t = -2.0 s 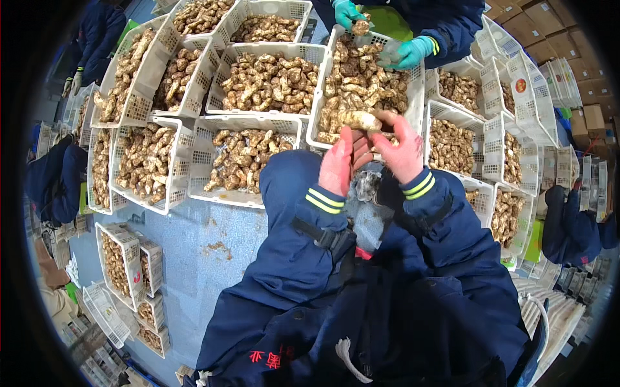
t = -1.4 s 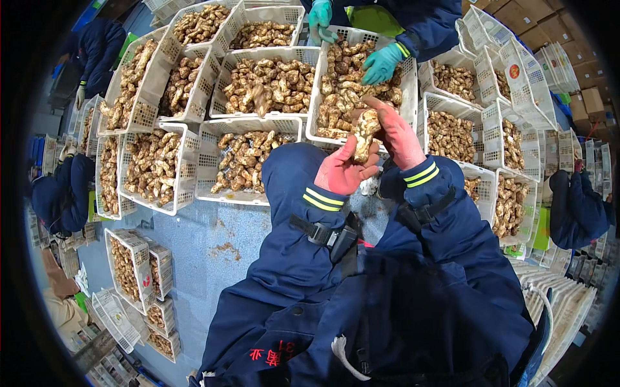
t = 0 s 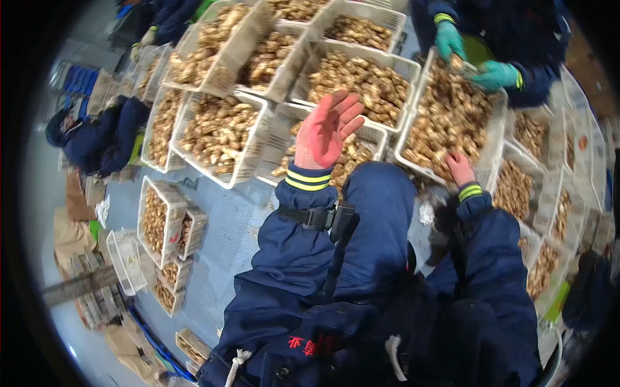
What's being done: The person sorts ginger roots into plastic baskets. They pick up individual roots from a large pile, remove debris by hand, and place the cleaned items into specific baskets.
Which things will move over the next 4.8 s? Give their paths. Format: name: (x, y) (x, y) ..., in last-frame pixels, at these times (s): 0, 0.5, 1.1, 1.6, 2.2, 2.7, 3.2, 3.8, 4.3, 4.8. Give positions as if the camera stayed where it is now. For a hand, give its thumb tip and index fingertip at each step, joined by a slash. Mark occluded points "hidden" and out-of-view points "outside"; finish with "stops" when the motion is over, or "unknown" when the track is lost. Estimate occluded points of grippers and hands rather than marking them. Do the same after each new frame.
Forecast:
long pale ginger root: hidden hidden (437, 159) (445, 167) (440, 188) hidden hidden hidden hidden hidden
left hand: (325, 98)/(348, 92) (400, 156)/(417, 153) (427, 156)/(432, 154) (434, 168)/(442, 168) (440, 185)/(445, 193) (391, 120)/(406, 121) (409, 139)/(414, 136) (435, 168)/(438, 169) (429, 160)/(436, 160) (438, 165)/(450, 163)
right hand: (451, 158)/(452, 154) (421, 159)/(421, 150) (439, 174)/(444, 151) (463, 153)/(450, 143) (473, 149)/(466, 145) (429, 167)/(435, 158) (440, 156)/(444, 147) (468, 174)/(468, 158) (438, 185)/(443, 171) (460, 182)/(441, 194)

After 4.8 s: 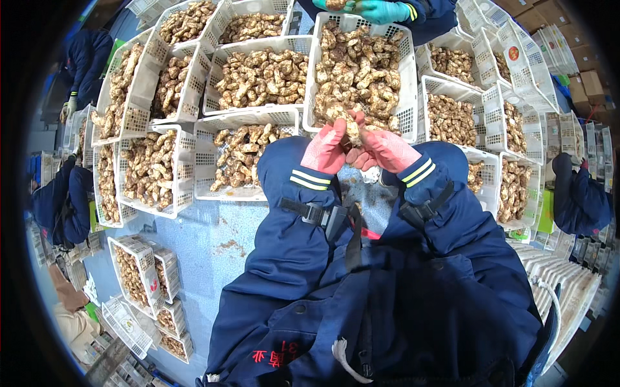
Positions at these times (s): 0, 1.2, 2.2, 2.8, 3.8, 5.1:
left hand: (334, 121)/(350, 114) (337, 122)/(347, 115) (335, 121)/(342, 114) (344, 140)/(346, 124) (335, 118)/(346, 116) (336, 124)/(339, 117)
right hand: (366, 128)/(353, 147) (361, 133)/(357, 145) (365, 135)/(361, 113) (404, 89)/(393, 86) (368, 129)/(369, 129) (373, 128)/(364, 123)

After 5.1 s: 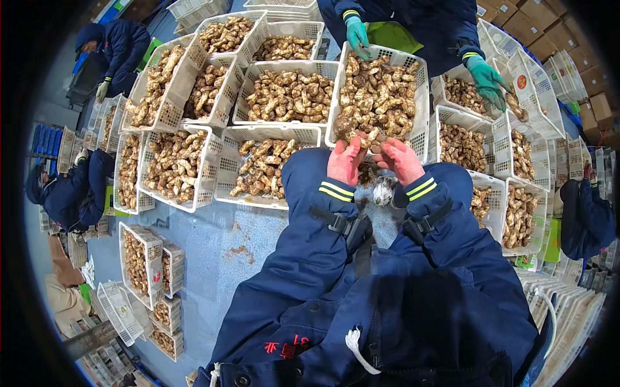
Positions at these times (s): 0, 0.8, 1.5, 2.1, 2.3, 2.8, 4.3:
small brown ginger root: (368, 143) (373, 166) hidden hidden hidden hidden hidden
brown ginger root: hidden hidden hidden hidden (398, 155) (381, 127) hidden
left hand: (355, 140)/(358, 134) (368, 147)/(380, 152) (322, 104)/(339, 104) (361, 135)/(371, 137) (365, 137)/(374, 137) (360, 128)/(374, 131) (350, 127)/(361, 128)
right hand: (387, 145)/(379, 141) (381, 128)/(376, 117) (405, 141)/(410, 138) (400, 149)/(408, 142) (400, 146)/(412, 138) (383, 135)/(383, 117) (390, 133)/(390, 127)

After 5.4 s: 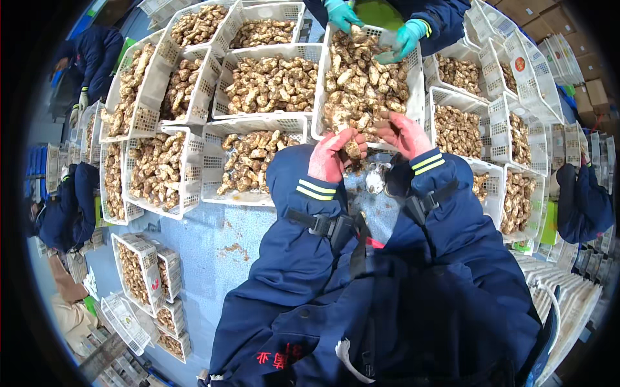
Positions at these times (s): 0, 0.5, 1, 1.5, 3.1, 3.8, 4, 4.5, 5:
long pale ginger root: (352, 147) (341, 134) (343, 133) (361, 140) hidden hidden hidden hidden hidden
pale ginger root: hidden hidden hidden hidden hidden hidden (357, 102) (347, 136) (346, 141)
left hand: (342, 130)/(355, 133) (329, 127)/(344, 122) (337, 128)/(350, 125) (360, 144)/(364, 141) (214, 139)/(233, 133) (335, 126)/(347, 124) (332, 125)/(338, 121) (334, 127)/(353, 125) (336, 130)/(344, 126)
right hand: (395, 117)/(383, 115) (360, 146)/(358, 143) (371, 150)/(373, 117) (360, 162)/(363, 117) (391, 110)/(391, 108) (372, 114)/(372, 113) (373, 99)/(364, 101) (369, 142)/(363, 151) (364, 142)/(362, 127)

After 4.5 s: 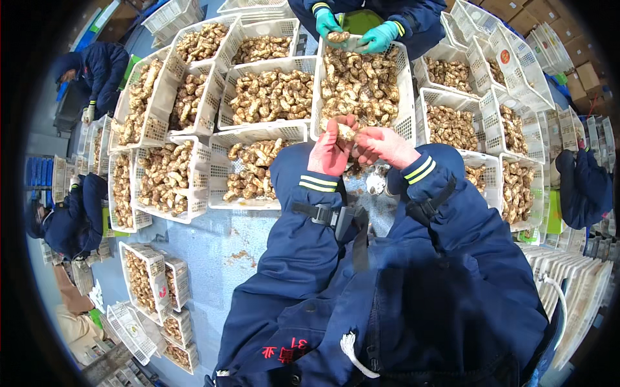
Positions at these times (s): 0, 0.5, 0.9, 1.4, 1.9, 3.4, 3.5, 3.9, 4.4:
pale ginger root: (343, 132) (343, 137) (355, 109) hidden hidden hidden hidden hidden hidden
left hand: (329, 123)/(347, 121) (332, 128)/(340, 125) (317, 129)/(334, 124) (338, 139)/(349, 138) (341, 137)/(354, 135) (328, 133)/(335, 128) (339, 140)/(341, 132) (352, 138)/(337, 125) (304, 126)/(318, 113)
right hand: (362, 135)/(358, 145) (358, 136)/(356, 123) (363, 112)/(357, 105) (345, 106)/(341, 102) (353, 100)/(352, 100) (344, 151)/(339, 105) (341, 156)/(333, 105) (353, 121)/(346, 105) (362, 120)/(357, 104)

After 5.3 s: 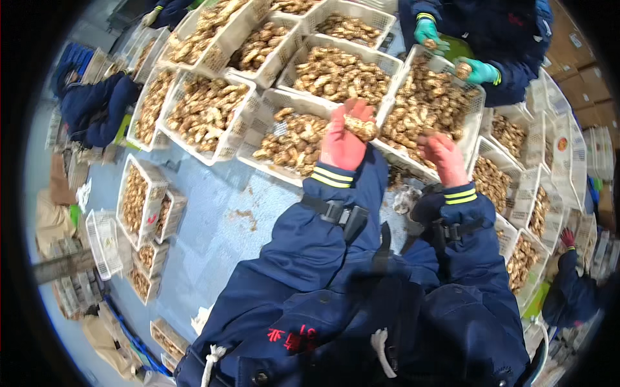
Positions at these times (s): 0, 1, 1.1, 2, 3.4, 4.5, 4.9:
long tapered ginger root: hidden (423, 149) (421, 148) (407, 144) hidden hidden hidden
pale brown ginger root: hidden hidden hidden hidden hidden (441, 130) (426, 155)
left hand: (338, 112)/(356, 102) (406, 148)/(418, 147) (404, 149)/(415, 148) (390, 140)/(401, 143) (420, 166)/(424, 170) (402, 154)/(407, 149) (425, 167)/(421, 146)
right hand: (435, 139)/(426, 133) (441, 134)/(430, 120) (436, 137)/(427, 120) (437, 141)/(429, 134) (425, 166)/(434, 156) (458, 138)/(454, 124) (447, 147)/(438, 140)

